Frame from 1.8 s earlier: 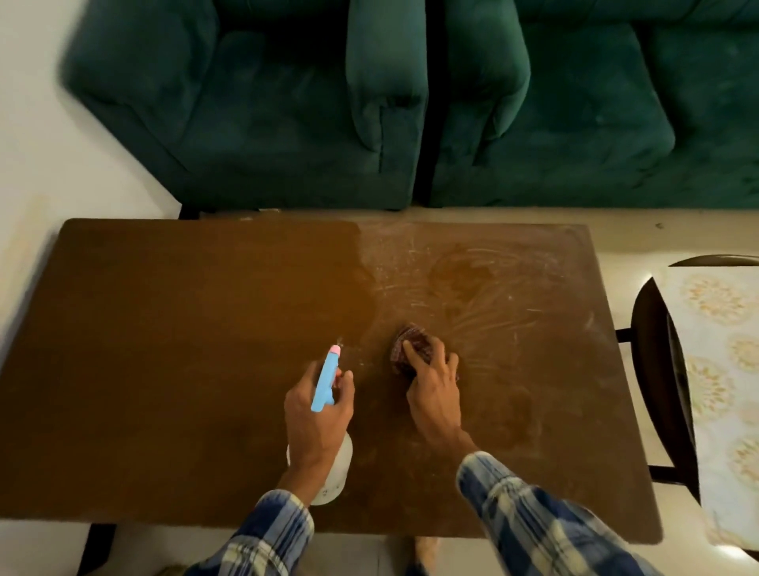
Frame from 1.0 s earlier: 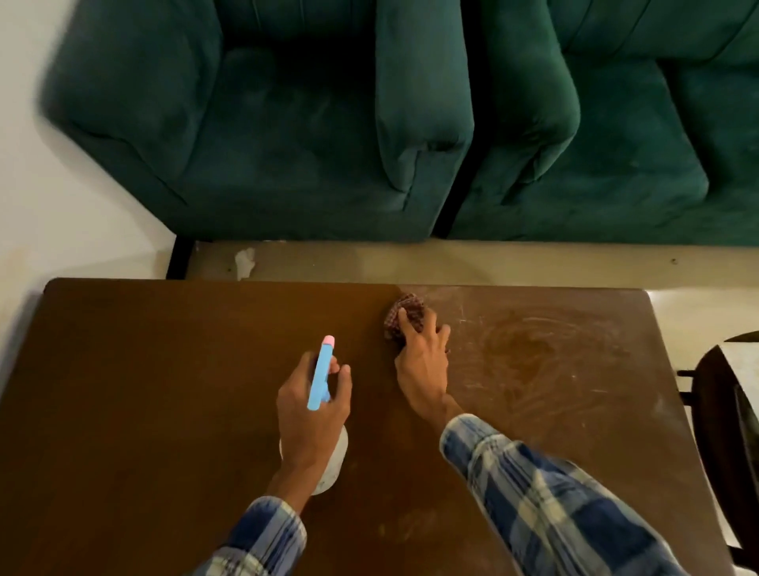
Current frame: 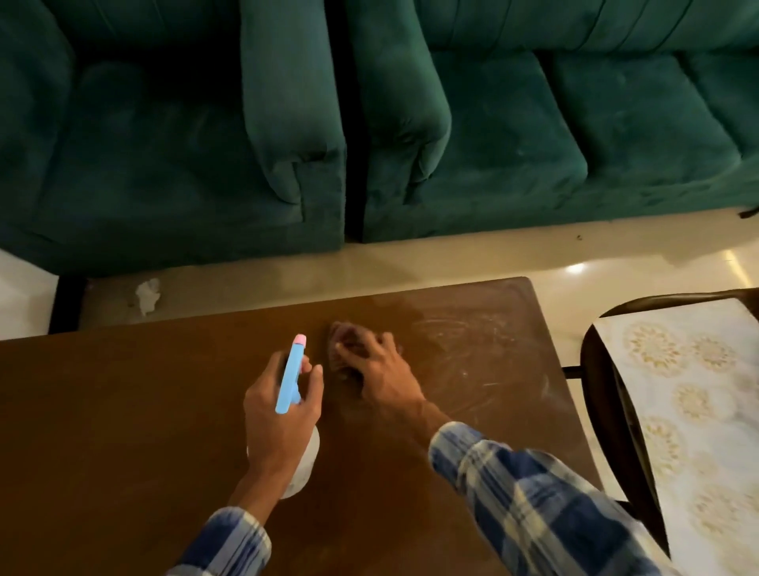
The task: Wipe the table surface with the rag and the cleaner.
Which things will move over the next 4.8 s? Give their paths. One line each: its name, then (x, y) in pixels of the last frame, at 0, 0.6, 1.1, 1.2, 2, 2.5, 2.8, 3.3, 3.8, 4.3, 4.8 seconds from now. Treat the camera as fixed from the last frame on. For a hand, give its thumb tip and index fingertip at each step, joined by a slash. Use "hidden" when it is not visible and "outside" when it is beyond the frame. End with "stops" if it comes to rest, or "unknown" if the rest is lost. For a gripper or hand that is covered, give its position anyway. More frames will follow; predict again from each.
white spray bottle with blue head: (286, 404) (447, 402) (434, 424) (427, 426) (308, 519) outside outside outside outside outside outside
dark red checkered rag: (347, 348) (494, 346) (485, 299) (439, 315) (408, 354) (404, 460) (521, 424) (384, 495) outside outside outside
left hand: (323, 369)/(310, 364) (476, 371)/(466, 365) (464, 389)/(448, 382) (455, 390)/(442, 384) (343, 466)/(325, 463) (335, 533)/(317, 523) (464, 541)/(443, 526) outside outside outside outside
right hand: (360, 375)/(339, 344) (514, 368)/(486, 338) (492, 326)/(477, 295) (457, 336)/(433, 310) (420, 391)/(403, 353) (438, 488)/(394, 459) (542, 464)/(516, 420) (416, 519)/(379, 486) outside outside outside

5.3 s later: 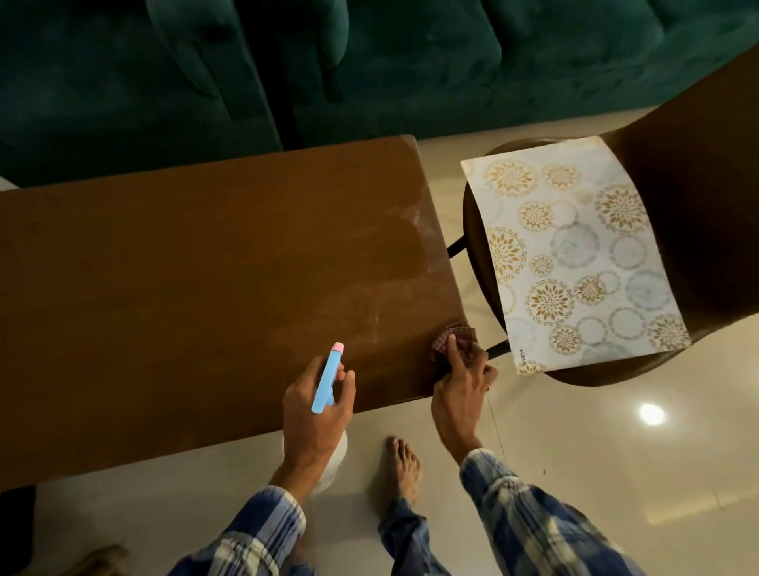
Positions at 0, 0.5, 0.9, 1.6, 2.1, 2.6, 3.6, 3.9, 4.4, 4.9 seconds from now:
white spray bottle with blue head: (321, 405) (280, 412) (237, 410) (276, 398) (301, 360) (350, 300) (316, 248) (311, 224) (262, 184) (296, 189)
dark red checkered rag: (453, 346) (349, 336) (302, 319) (330, 394) (436, 318) (435, 283) (349, 257) (394, 192) (328, 167) (414, 185)
left hand: (355, 374)/(344, 368) (311, 376)/(299, 374) (268, 369)/(255, 370) (309, 361)/(297, 360) (333, 329)/(321, 323) (377, 271)/(364, 264) (336, 219)/(328, 216) (333, 196)/(321, 190) (286, 159)/(277, 153) (321, 162)/(312, 158)
right hand: (450, 382)/(454, 340) (361, 357)/(342, 330) (323, 340)/(296, 314) (352, 418)/(315, 392) (450, 352)/(434, 315) (458, 308)/(432, 281) (371, 276)/(339, 253) (410, 219)/(389, 190) (344, 184)/(321, 162) (427, 209)/(416, 181)

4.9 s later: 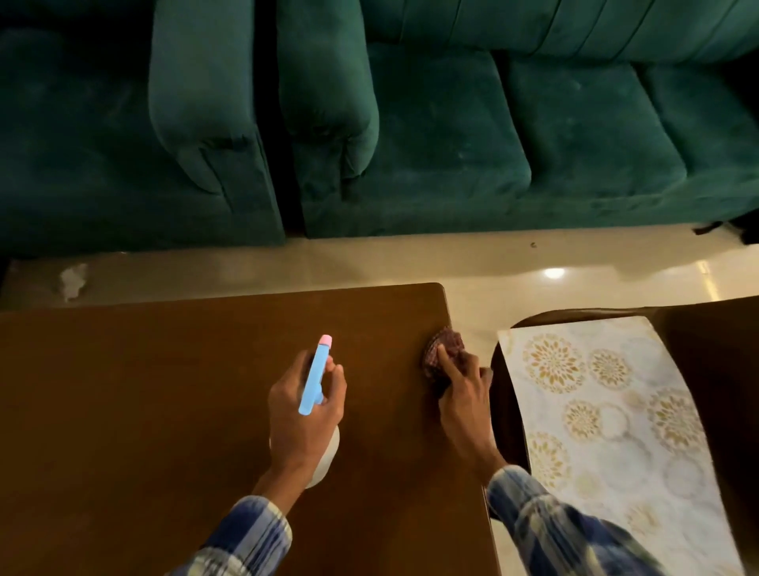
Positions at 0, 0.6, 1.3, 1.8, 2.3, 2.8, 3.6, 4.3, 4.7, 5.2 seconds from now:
white spray bottle with blue head: (308, 406) (252, 442) (22, 433) outside outside outside outside outside outside outside
dark red checkered rag: (442, 355) (380, 340) (165, 338) (194, 357) (196, 467) (177, 563) outside outside outside outside
left hand: (344, 367)/(333, 359) (291, 396)/(274, 388) (69, 383)/(53, 379) (1, 410)/outside (89, 517)/(72, 503) outside outside outside outside outside
right hand: (456, 390)/(445, 350) (386, 372)/(381, 333) (187, 360)/(164, 328) (216, 388)/(185, 352) (226, 495)/(186, 460) outside/(167, 558) outside outside outside outside

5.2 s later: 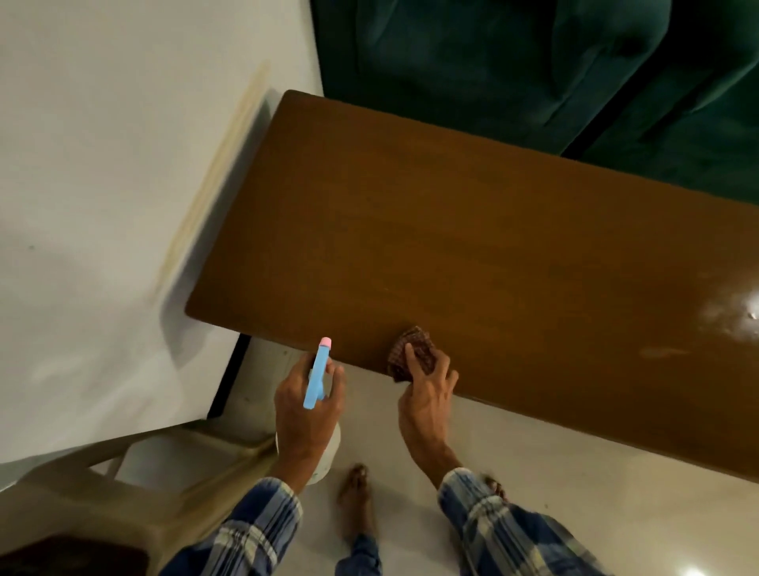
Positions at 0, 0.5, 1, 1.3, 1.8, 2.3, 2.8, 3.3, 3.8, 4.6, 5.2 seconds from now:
white spray bottle with blue head: (312, 401) (216, 388) (196, 376) (265, 334) (283, 259) (227, 215) (229, 158) (245, 141) (269, 133) (307, 150) (309, 199)
dark red checkered rag: (412, 354) (271, 326) (305, 290) (367, 300) (359, 234) (294, 184) (269, 138) (317, 91) (351, 118) (419, 173) (361, 173)
left hand: (342, 372)/(331, 365) (243, 348)/(233, 349) (218, 336)/(212, 341) (292, 299)/(284, 296) (310, 226)/(299, 222) (254, 191)/(244, 182) (256, 137)/(247, 130) (275, 118)/(263, 117) (302, 118)/(292, 106) (340, 131)/(330, 126) (339, 180)/(331, 178)
right hand: (418, 389)/(411, 347) (281, 358)/(264, 318) (320, 320)/(300, 283) (385, 334)/(361, 295) (375, 262)/(358, 229) (304, 207)/(290, 177) (279, 158)/(264, 128) (316, 111)/(317, 84) (358, 142)/(352, 109) (420, 199)/(418, 168) (370, 195)/(361, 163)

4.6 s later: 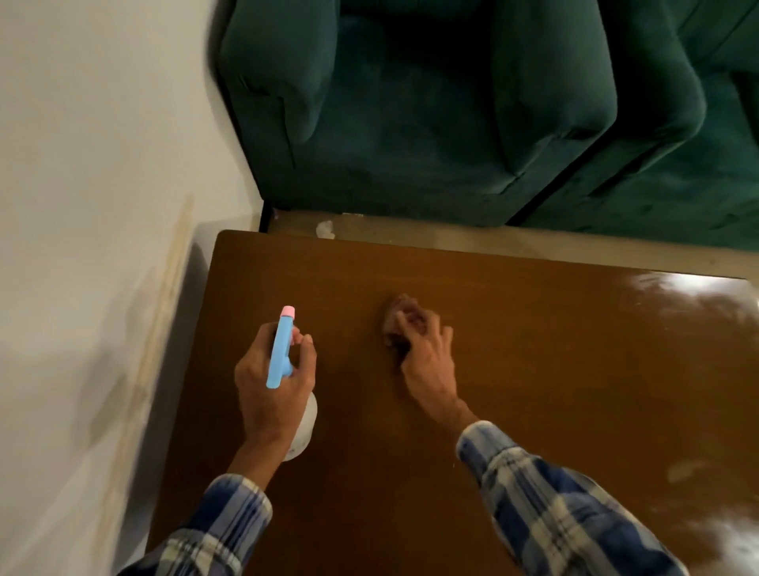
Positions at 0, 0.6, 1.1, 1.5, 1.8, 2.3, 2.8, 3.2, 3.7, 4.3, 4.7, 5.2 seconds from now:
white spray bottle with blue head: (276, 379) (292, 447) (245, 425) (293, 393) (311, 352) (431, 352) (429, 464) (314, 553) (401, 535) (535, 414) (583, 382) (534, 463)
dark red checkered rag: (403, 321) (336, 335) (287, 340) (349, 330) (342, 262) (514, 282) (458, 363) (350, 392) (439, 497) (512, 300) (624, 298) (502, 440)
left hand: (313, 338)/(299, 334) (324, 402)/(314, 401) (275, 373)/(261, 373) (321, 347)/(310, 343) (339, 314)/(328, 308) (457, 319)/(449, 311) (447, 412)/(438, 409) (333, 485)/(319, 487) (422, 475)/(409, 474) (548, 371)/(543, 367) (598, 347)/(590, 340) (553, 416)/(531, 410)
right hand: (411, 352)/(400, 314) (352, 361)/(333, 323) (309, 365)/(276, 333) (365, 352)/(342, 319) (352, 286)/(339, 253) (520, 313)/(512, 275) (474, 395)/(451, 356) (374, 418)/(342, 385) (476, 516)/(429, 490) (525, 326)/(508, 294) (635, 329)/(623, 295) (516, 474)/(487, 436)

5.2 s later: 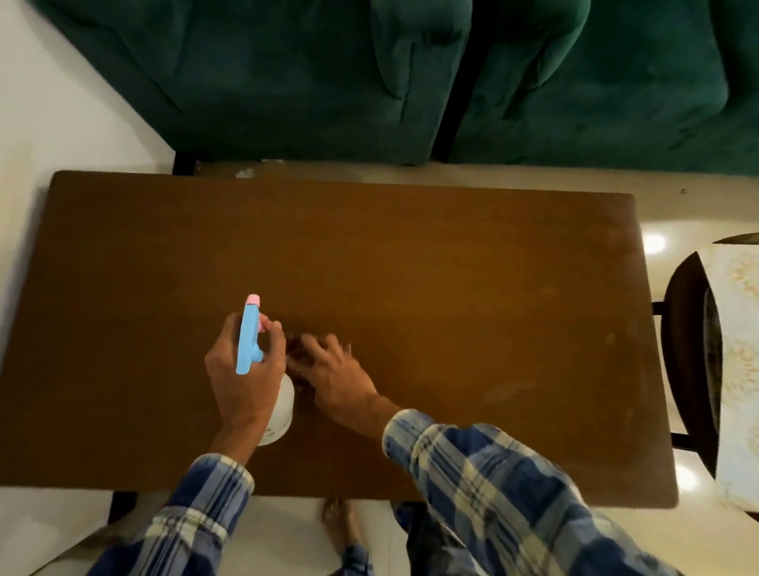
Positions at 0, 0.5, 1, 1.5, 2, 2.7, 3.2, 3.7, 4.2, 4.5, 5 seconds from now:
white spray bottle with blue head: (247, 366) (211, 471) (218, 524) (190, 544) (313, 486) (478, 418) (441, 354) (383, 259) (426, 247) (498, 271) (566, 334)
dark red checkered rag: (301, 360) (313, 392) (294, 419) (293, 439) (368, 462) (588, 354) (511, 296) (444, 215) (578, 194) (601, 216) (612, 270)
left hand: (281, 323)/(262, 319) (250, 419)/(233, 418) (250, 460)/(232, 470) (220, 485)/(204, 485) (347, 440)/(336, 435) (519, 393)/(489, 377) (473, 321)/(459, 314) (410, 231)/(402, 223) (456, 222)/(451, 213) (530, 247)/(527, 237) (593, 301)/(582, 296)
right hand: (314, 390)/(283, 355) (330, 426)/(305, 390) (310, 447)/(283, 418) (320, 463)/(284, 430) (392, 485)/(361, 450) (585, 388)/(590, 350) (515, 329)/(509, 289) (446, 243)/(441, 209) (583, 222)/(580, 187) (611, 246)/(600, 209) (625, 298)/(604, 268)

